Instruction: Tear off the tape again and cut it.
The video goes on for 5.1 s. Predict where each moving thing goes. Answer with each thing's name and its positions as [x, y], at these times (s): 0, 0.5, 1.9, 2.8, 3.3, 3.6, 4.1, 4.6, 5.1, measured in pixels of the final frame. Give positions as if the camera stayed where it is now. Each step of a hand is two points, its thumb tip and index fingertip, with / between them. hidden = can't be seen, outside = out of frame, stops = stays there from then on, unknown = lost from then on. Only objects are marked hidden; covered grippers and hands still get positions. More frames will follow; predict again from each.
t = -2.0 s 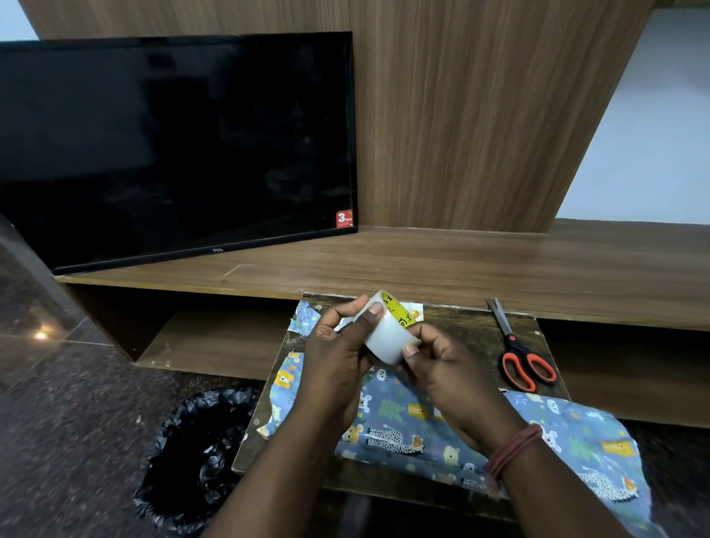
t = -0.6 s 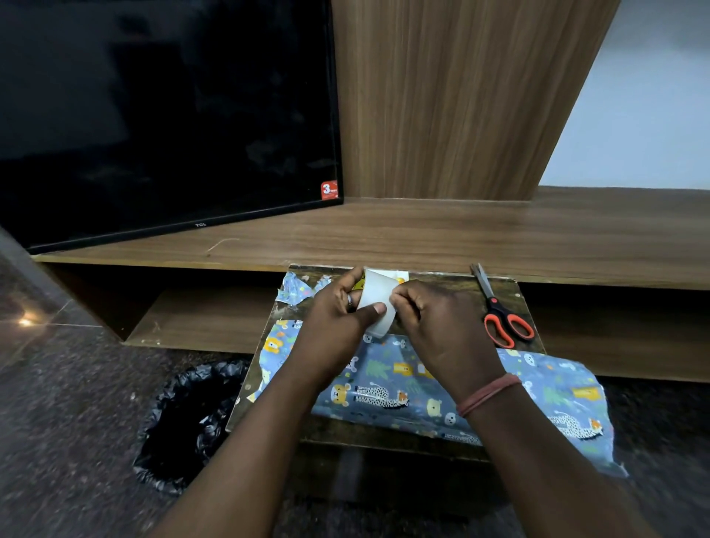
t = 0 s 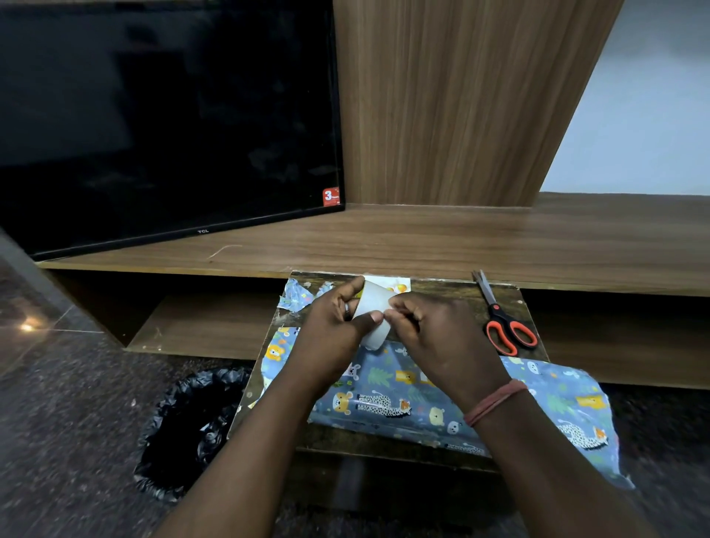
roll of clear tape with yellow core: [374, 313] [375, 313] [395, 325] [381, 319] [374, 316] [373, 318] [366, 302] [389, 308] [387, 317]
left hand: [376, 315]/[367, 280] [373, 316]/[378, 294] [402, 317]/[415, 316] [385, 313]/[394, 310] [377, 309]/[381, 303] [374, 308]/[376, 300] [360, 293]/[347, 295] [386, 295]/[399, 291] [391, 310]/[395, 320]
right hand: [389, 308]/[392, 313] [392, 308]/[394, 305] [410, 295]/[404, 296] [397, 308]/[396, 311] [387, 307]/[388, 314] [385, 310]/[386, 318] [368, 326]/[371, 332] [391, 304]/[398, 285] [407, 300]/[402, 302]

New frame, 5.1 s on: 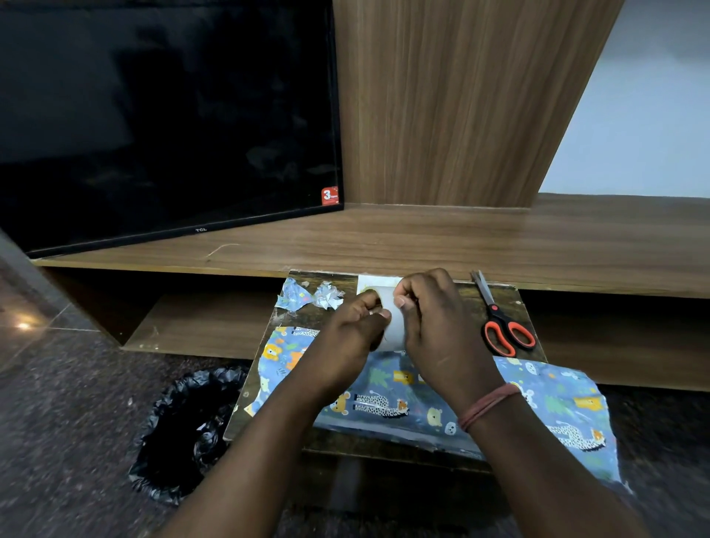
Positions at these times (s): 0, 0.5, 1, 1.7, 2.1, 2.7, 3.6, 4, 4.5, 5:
roll of clear tape with yellow core: [386, 317] [383, 322] [376, 323] [370, 327] [372, 330] [374, 312] [380, 318] [380, 319] [378, 323] [380, 318]
left hand: [389, 310]/[393, 320] [380, 300]/[379, 297] [368, 303]/[374, 310] [355, 303]/[363, 301] [368, 313]/[373, 308] [371, 304]/[368, 292] [378, 306]/[377, 301] [376, 311]/[374, 305] [371, 315]/[369, 293] [376, 302]/[381, 300]
right hand: [406, 300]/[401, 302] [396, 302]/[392, 307] [383, 309]/[381, 316] [373, 320]/[374, 324] [376, 322]/[370, 318] [387, 315]/[375, 299] [391, 308]/[385, 316] [388, 311]/[383, 315] [392, 316]/[380, 306] [389, 303]/[377, 288]

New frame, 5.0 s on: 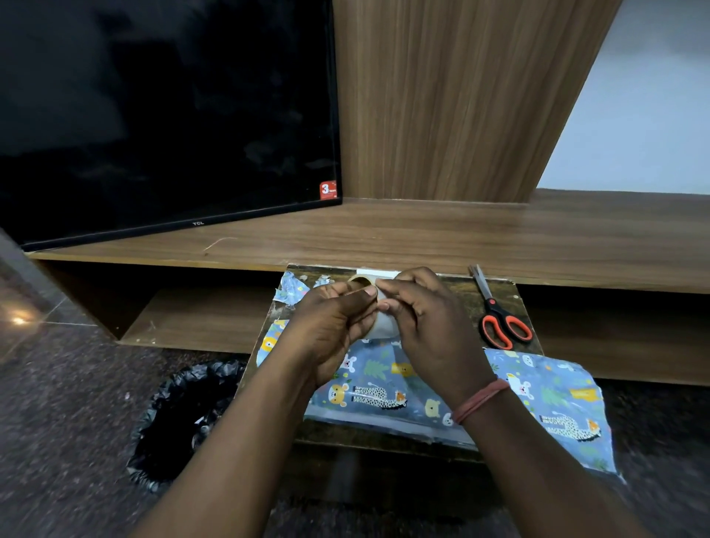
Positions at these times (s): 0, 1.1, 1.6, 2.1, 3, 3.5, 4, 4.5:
roll of clear tape with yellow core: [378, 310] [385, 295] [379, 308] [381, 310] [372, 307] [371, 309] [370, 308] [366, 310]
left hand: [375, 294]/[380, 292] [384, 315]/[407, 266] [378, 314]/[390, 302] [374, 309]/[392, 289] [375, 301]/[374, 277] [370, 305]/[370, 281] [372, 306]/[376, 290] [367, 306]/[373, 290]
right hand: [388, 295]/[376, 280] [397, 293]/[392, 290] [392, 298]/[385, 303] [395, 295]/[387, 286] [386, 298]/[382, 301] [383, 299]/[378, 298] [383, 298]/[375, 293] [379, 301]/[372, 303]

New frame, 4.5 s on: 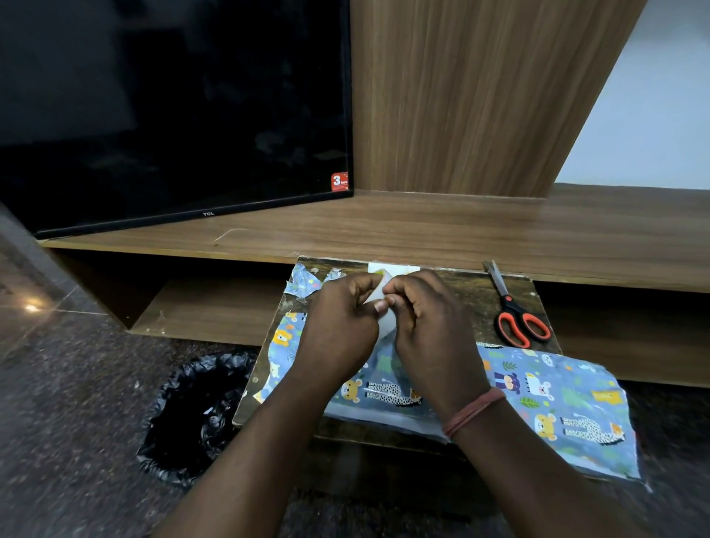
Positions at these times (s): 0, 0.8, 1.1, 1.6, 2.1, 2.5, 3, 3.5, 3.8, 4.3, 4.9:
left hand: [383, 300]/[389, 284] [382, 305]/[397, 280] [391, 311]/[396, 303] [393, 318]/[377, 321] [379, 311]/[391, 294] [385, 305]/[394, 290] [388, 311]/[389, 303] [382, 281]/[395, 289] [379, 287]/[386, 303] [421, 325]/[397, 280] [401, 309]/[387, 274]
right hand: [396, 296]/[389, 298] [401, 300]/[390, 290] [402, 296]/[400, 301] [402, 296]/[404, 302] [401, 298]/[401, 303] [401, 293]/[397, 281] [414, 285]/[409, 292] [408, 286]/[405, 293] [411, 293]/[405, 300] [431, 281]/[427, 288] [425, 275]/[427, 276]

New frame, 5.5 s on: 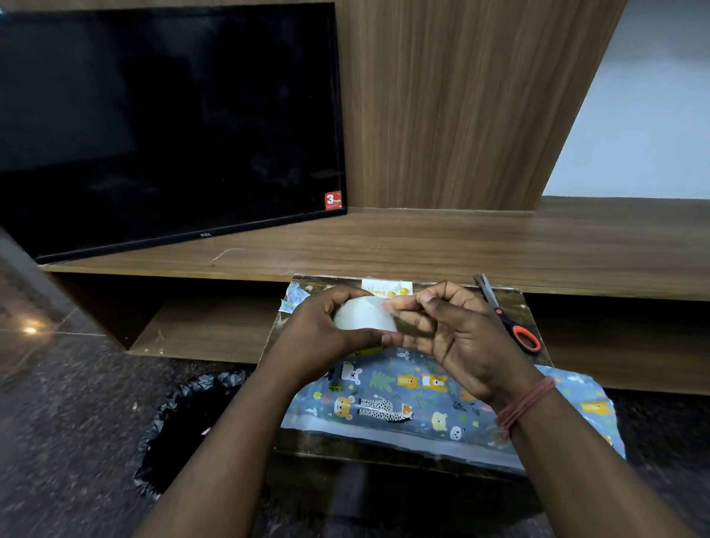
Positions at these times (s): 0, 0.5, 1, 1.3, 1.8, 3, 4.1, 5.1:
roll of clear tape with yellow core: [364, 323] [369, 325] [379, 349] [376, 369] [356, 358] [364, 364] [375, 349] [374, 347]
left hand: [389, 337]/[374, 304] [400, 350]/[381, 269] [396, 348]/[390, 318] [397, 360]/[384, 336] [375, 353]/[378, 336] [379, 365]/[396, 326] [393, 292]/[401, 305] [363, 300]/[384, 292]
right hand: [419, 296]/[417, 303] [420, 289]/[415, 289] [416, 282]/[412, 286] [409, 289]/[409, 294] [409, 293]/[405, 298] [407, 285]/[408, 295] [407, 292]/[420, 278] [477, 257]/[496, 253]

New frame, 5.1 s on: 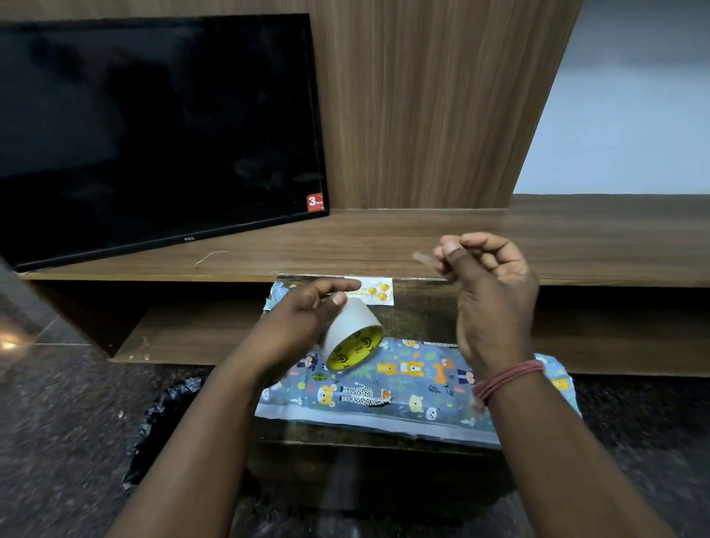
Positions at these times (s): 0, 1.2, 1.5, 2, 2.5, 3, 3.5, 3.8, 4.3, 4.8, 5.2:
roll of clear tape with yellow core: [352, 335] [338, 337] stops
small strip of clear tape: [428, 260] [451, 352] [455, 356] [461, 366] [447, 368] [419, 404] [408, 387] [405, 387] stops
left hand: [341, 292]/[361, 284] [388, 395]/[395, 387] [389, 407]/[392, 396] [412, 427]/[387, 415] [385, 416]/[377, 415] [392, 400]/[389, 401] [393, 399]/[390, 384] [393, 395]/[397, 386] [397, 395]/[397, 383] [393, 390]/[397, 375] [413, 404]/[397, 372]
right hand: [443, 248]/[459, 244] [458, 335]/[474, 329] [461, 340]/[477, 332] [465, 354]/[478, 338] [454, 359]/[465, 342] [425, 389]/[433, 376] [425, 360]/[427, 356] [420, 391]/[418, 367] [419, 392]/[408, 375] [409, 400]/[406, 373] [406, 398]/[411, 364]

